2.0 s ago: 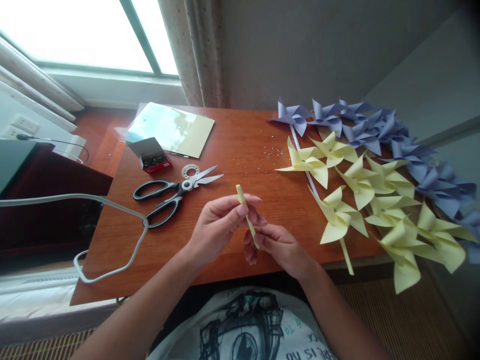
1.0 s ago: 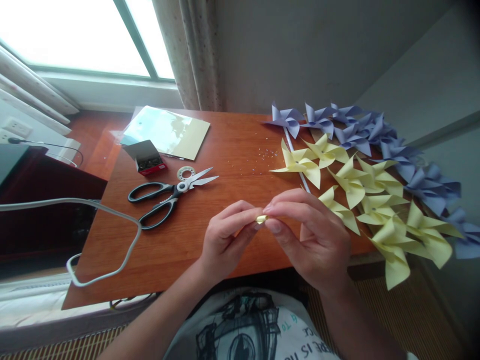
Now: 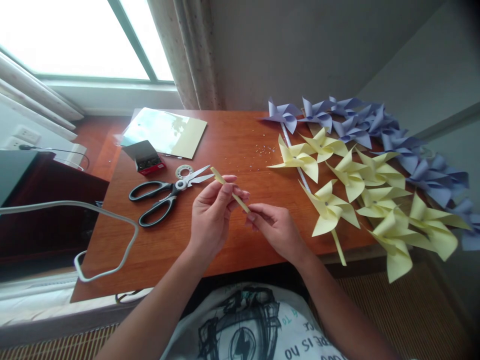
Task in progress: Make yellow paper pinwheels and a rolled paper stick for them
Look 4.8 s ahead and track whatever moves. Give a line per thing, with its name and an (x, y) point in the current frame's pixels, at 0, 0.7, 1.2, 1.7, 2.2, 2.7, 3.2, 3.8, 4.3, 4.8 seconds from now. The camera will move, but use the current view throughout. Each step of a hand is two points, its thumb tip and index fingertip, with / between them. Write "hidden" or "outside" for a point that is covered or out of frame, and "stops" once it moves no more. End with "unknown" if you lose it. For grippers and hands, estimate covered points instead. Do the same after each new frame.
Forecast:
rolled yellow paper stick: (232, 193) (234, 196) (236, 197) (242, 206) (235, 195) (238, 198) (239, 193) (241, 198) (250, 201) (253, 203)
left hand: (232, 186)/(234, 179) (237, 190)/(233, 187) (238, 192)/(235, 189) (241, 197)/(241, 192) (237, 189)/(234, 186) (242, 197)/(239, 190) (244, 196)/(241, 186) (249, 203)/(244, 195) (255, 207)/(254, 197) (258, 210)/(258, 201)
right hand: (247, 214)/(241, 213) (252, 220)/(247, 216) (251, 219)/(243, 217) (252, 215)/(245, 222) (251, 215)/(247, 212) (255, 214)/(250, 224) (254, 212)/(248, 213) (256, 205)/(248, 204) (249, 182)/(245, 181) (256, 192)/(249, 188)

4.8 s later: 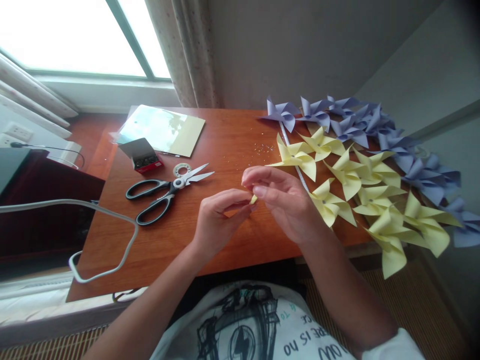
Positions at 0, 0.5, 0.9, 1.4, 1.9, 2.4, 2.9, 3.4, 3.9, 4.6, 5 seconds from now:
rolled yellow paper stick: (252, 201) (253, 203) (250, 217) (247, 182) (239, 194) (236, 192) (239, 195) (241, 194) stops
left hand: (257, 208)/(257, 199) (261, 211)/(258, 198) (256, 207)/(255, 200) (237, 193)/(242, 194) (240, 196)/(245, 189) (245, 200)/(247, 190) (247, 205)/(247, 194) (246, 203)/(250, 197) (247, 204)/(250, 200) stops
right hand: (255, 190)/(248, 186) (256, 180)/(248, 179) (260, 185)/(242, 178) (246, 205)/(243, 206) (239, 229)/(237, 227) (239, 217)/(239, 215) (233, 217)/(241, 218) (236, 212)/(239, 210) (240, 210)/(244, 212) stops

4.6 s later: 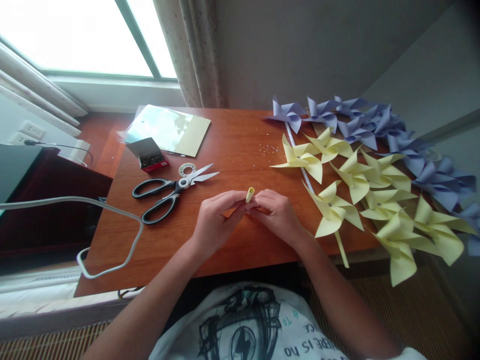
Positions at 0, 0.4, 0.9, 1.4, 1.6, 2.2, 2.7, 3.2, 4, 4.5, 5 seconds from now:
rolled yellow paper stick: (249, 198) (248, 198) (248, 199) (242, 194) (231, 189) (225, 185) (244, 195) (250, 192) (255, 210) stops
left hand: (254, 207)/(255, 203) (254, 209)/(254, 204) (251, 207)/(251, 206) (249, 204)/(248, 201) (242, 197)/(239, 192) (233, 188)/(232, 182) (247, 202)/(250, 196) (251, 202)/(254, 198) (246, 212)/(258, 208) stops
right hand: (246, 211)/(247, 213) (245, 210)/(248, 214) (245, 210)/(250, 214) (244, 208)/(248, 213) (243, 209)/(243, 207) (243, 210)/(242, 207) (242, 198)/(240, 189) (246, 195)/(244, 197) (282, 215)/(272, 218) (283, 219)/(275, 220) (284, 219)/(278, 221)

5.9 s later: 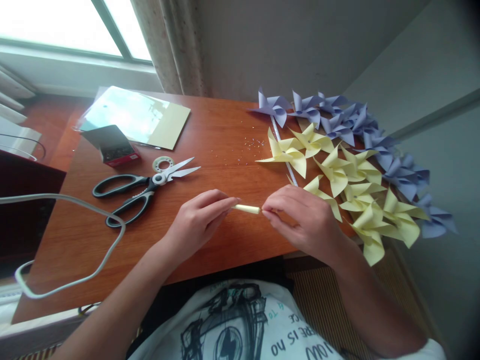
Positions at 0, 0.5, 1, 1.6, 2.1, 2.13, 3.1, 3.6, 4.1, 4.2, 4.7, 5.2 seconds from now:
rolled yellow paper stick: (239, 207) (238, 207) (238, 209) (232, 206) (231, 205) (231, 205) (239, 216) (240, 220) (241, 223) (241, 224) (241, 222) (240, 210)
left hand: (228, 211)/(240, 204) (229, 211)/(241, 204) (232, 212)/(243, 206) (227, 211)/(239, 202) (224, 211)/(239, 201) (224, 211)/(239, 201) (232, 218)/(245, 216) (232, 224)/(240, 230) (232, 227)/(239, 235) (232, 227)/(237, 237) (235, 225)/(242, 233) (229, 217)/(242, 205)
right hand: (268, 212)/(266, 217) (268, 214)/(261, 216) (269, 215)/(263, 221) (264, 213)/(264, 216) (263, 214)/(266, 213) (264, 214)/(267, 214) (277, 218)/(270, 221) (282, 228)/(271, 227) (282, 233)/(274, 233) (281, 234)/(274, 234) (277, 227)/(272, 230) (271, 215)/(272, 219)

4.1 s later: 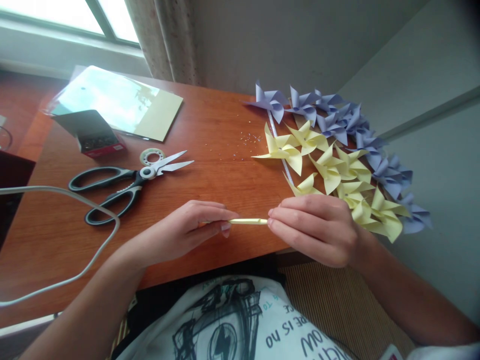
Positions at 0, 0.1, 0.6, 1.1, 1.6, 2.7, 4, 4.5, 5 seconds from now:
rolled yellow paper stick: (237, 221) (237, 221) (237, 220) (236, 207) (233, 205) (235, 207) (235, 210) (236, 213) (234, 207)
left hand: (227, 225)/(235, 233) (228, 225)/(232, 235) (230, 222)/(237, 230) (224, 214)/(238, 202) (222, 210)/(234, 202) (225, 213)/(237, 204) (225, 215)/(234, 213) (227, 216)/(237, 215) (221, 212)/(233, 202)
right hand: (280, 231)/(272, 231) (279, 232)/(272, 232) (275, 225)/(270, 228) (269, 212)/(269, 216) (273, 207)/(267, 210) (271, 208)/(266, 216) (276, 218)/(266, 218) (275, 221)/(269, 226) (266, 212)/(268, 214)

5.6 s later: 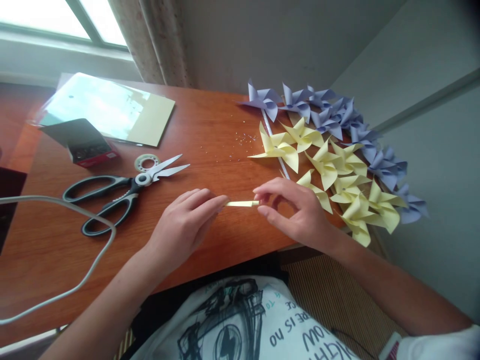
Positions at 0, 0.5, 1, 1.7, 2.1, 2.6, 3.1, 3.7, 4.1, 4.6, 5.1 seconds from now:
rolled yellow paper stick: (229, 204) (233, 201) (227, 193) (231, 193) (226, 194) (219, 227) (214, 231) (213, 216) (210, 169) (217, 177) (229, 182)
left hand: (217, 210)/(228, 202) (229, 209)/(236, 215) (231, 201)/(235, 203) (232, 203)/(238, 209) (230, 201)/(240, 200) (236, 213)/(234, 224) (229, 216)/(225, 233) (202, 185)/(209, 193) (226, 184)/(219, 175) (226, 189)/(224, 180) (230, 194)/(235, 188)
right hand: (263, 206)/(256, 198) (254, 193)/(252, 187) (228, 185)/(217, 188) (230, 178)/(222, 184) (236, 181)/(227, 167) (235, 200)/(223, 199) (234, 206)/(226, 204) (239, 211)/(232, 213) (226, 193)/(223, 191) (222, 197)/(220, 196) (225, 183)/(221, 176)

